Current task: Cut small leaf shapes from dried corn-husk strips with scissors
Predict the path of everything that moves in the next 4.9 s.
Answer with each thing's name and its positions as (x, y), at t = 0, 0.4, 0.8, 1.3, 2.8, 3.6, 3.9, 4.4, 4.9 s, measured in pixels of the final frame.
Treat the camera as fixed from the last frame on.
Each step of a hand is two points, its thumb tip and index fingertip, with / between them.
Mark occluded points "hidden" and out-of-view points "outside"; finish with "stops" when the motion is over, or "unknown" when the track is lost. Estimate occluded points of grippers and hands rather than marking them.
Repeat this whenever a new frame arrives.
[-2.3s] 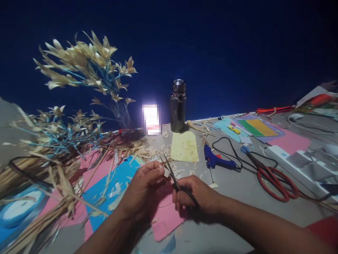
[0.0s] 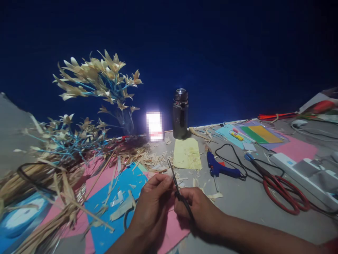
small black-handled scissors: (177, 191) (178, 191) (177, 191) (192, 175) (181, 196) (180, 196) (186, 183) (192, 175) (180, 187)
small corn-husk piece: (170, 174) (170, 173) (169, 174) (176, 184) (168, 187) (167, 184) (173, 183) (182, 197) (172, 176)
left hand: (173, 178)/(169, 184) (173, 177)/(169, 183) (173, 177)/(168, 181) (177, 184)/(171, 187) (169, 189)/(170, 187) (166, 188)/(166, 186) (173, 186)/(168, 190) (183, 196)/(178, 198) (174, 179)/(168, 178)
right hand: (169, 210)/(178, 214) (172, 211)/(179, 216) (173, 212)/(181, 220) (179, 192)/(182, 192) (180, 219)/(190, 226) (179, 221)/(191, 225) (178, 204)/(184, 201) (182, 199)/(185, 191) (175, 197)/(179, 210)

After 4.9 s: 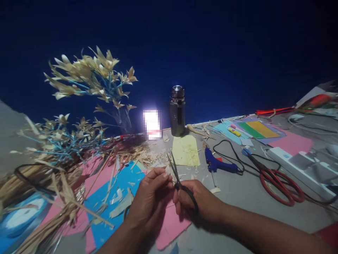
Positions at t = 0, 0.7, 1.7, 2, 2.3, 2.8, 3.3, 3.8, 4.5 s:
small black-handled scissors: (178, 183) (174, 189) (174, 190) (175, 189) (175, 189) (175, 188) (176, 187) (191, 168) (192, 168)
small corn-husk piece: (170, 173) (166, 170) (165, 171) (165, 170) (166, 170) (167, 171) (167, 172) (183, 191) (183, 188)
left hand: (171, 175)/(166, 175) (171, 174)/(165, 175) (170, 174)/(164, 175) (171, 174)/(164, 175) (171, 175)/(165, 175) (171, 175)/(165, 176) (171, 175)/(166, 179) (187, 193)/(180, 196) (182, 186)/(177, 191)
right hand: (173, 193)/(177, 205) (166, 205)/(178, 211) (169, 208)/(177, 212) (169, 207)/(175, 212) (167, 206)/(178, 211) (167, 204)/(177, 211) (168, 204)/(176, 211) (180, 189)/(183, 180) (181, 190)/(184, 180)

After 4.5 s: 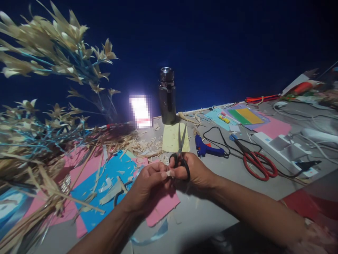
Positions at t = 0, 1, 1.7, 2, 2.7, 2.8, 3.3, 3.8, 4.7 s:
small black-handled scissors: (180, 154) (183, 145) (166, 166) (159, 184) (186, 134) (184, 135) (184, 139) (182, 139) (176, 148)
narrow corn-husk strip: hidden hidden hidden hidden (183, 167) (183, 167) (183, 167) (183, 167) (164, 165)
left hand: (169, 171)/(165, 177) (160, 139)/(156, 147) (170, 162)/(175, 167) (165, 174)/(171, 185) (133, 190)/(137, 190) (142, 186)/(145, 185) (143, 172)/(140, 176) (145, 178)/(146, 182) (157, 169)/(152, 174)
right hand: (167, 175)/(171, 166) (168, 157)/(172, 157) (162, 189)/(167, 185) (171, 214)/(156, 201) (189, 136)/(183, 147) (185, 139)/(180, 149) (176, 154)/(174, 149) (175, 149)/(177, 151) (171, 165)/(170, 158)

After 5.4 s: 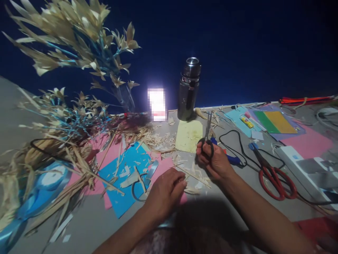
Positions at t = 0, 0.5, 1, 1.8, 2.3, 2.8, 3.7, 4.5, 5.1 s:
small black-handled scissors: (206, 139) (197, 146) (186, 167) (189, 154) (187, 156) (186, 158) (187, 165) (184, 170) (190, 161)
small corn-husk piece: hidden hidden hidden hidden hidden hidden (166, 185) (178, 182) (179, 172)
left hand: (184, 182)/(186, 183) (123, 196)/(124, 205) (162, 191)/(163, 182) (140, 184)/(145, 190) (134, 185)/(137, 180) (158, 185)/(160, 186) (167, 182)/(162, 187) (177, 179)/(176, 187) (176, 177)/(177, 180)
right hand: (201, 145)/(197, 148) (188, 159)/(191, 156) (181, 179)/(184, 180) (185, 165)/(186, 161) unknown

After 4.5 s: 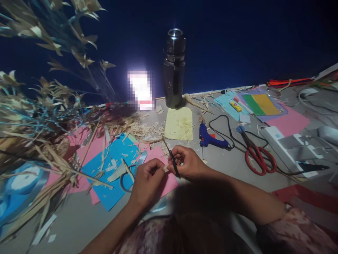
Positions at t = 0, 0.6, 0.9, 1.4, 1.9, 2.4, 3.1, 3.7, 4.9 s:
small black-handled scissors: (172, 157) (178, 148) (173, 151) (178, 147) (182, 142) (166, 157) (165, 160) (164, 164) (186, 148)
small corn-husk piece: (166, 169) (167, 160) (166, 164) (166, 157) (171, 160) (153, 150) (152, 149) (144, 150) (171, 167)
left hand: (165, 167)/(164, 175) (164, 165)/(166, 168) (167, 164)/(166, 172) (168, 158)/(164, 162) (173, 161)/(169, 164) (153, 144)/(148, 151) (152, 146)/(150, 154) (151, 153)/(147, 159) (170, 168)/(168, 171)
right hand: (165, 171)/(172, 160) (167, 162)/(174, 154) (165, 167)/(172, 158) (167, 163)/(173, 152) (169, 158)/(175, 148) (166, 172)/(166, 170) (166, 175)/(169, 177) (165, 181)/(169, 184) (170, 164)/(175, 155)

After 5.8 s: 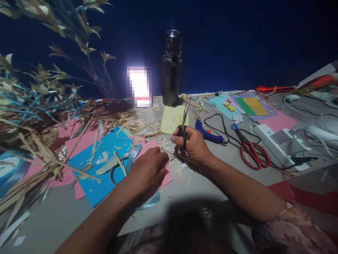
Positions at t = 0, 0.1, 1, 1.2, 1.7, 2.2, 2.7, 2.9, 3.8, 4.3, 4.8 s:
small black-handled scissors: (183, 127) (181, 128) (175, 136) (176, 135) (177, 135) (179, 135) (180, 135) (178, 134) (159, 154) stops
small corn-husk piece: hidden hidden (161, 150) (159, 149) (159, 152) (165, 150) (162, 145) (163, 152) (145, 137) (143, 137) (143, 136)
left hand: (163, 168)/(163, 169) (162, 169)/(164, 171) (163, 146)/(155, 144) (158, 142)/(153, 141) (161, 149)/(154, 155) (167, 148)/(161, 152) (166, 149)/(162, 153) (165, 156)/(161, 158) (149, 139)/(146, 143) stops
right hand: (169, 138)/(174, 136) (168, 140)/(173, 137) (161, 154)/(167, 147) (163, 152)/(168, 146) (162, 149)/(168, 145) (163, 148)/(169, 144) (162, 149)/(170, 144) (163, 149)/(168, 144) (151, 167)/(163, 170) (156, 169)/(163, 171) (156, 170)/(162, 172)

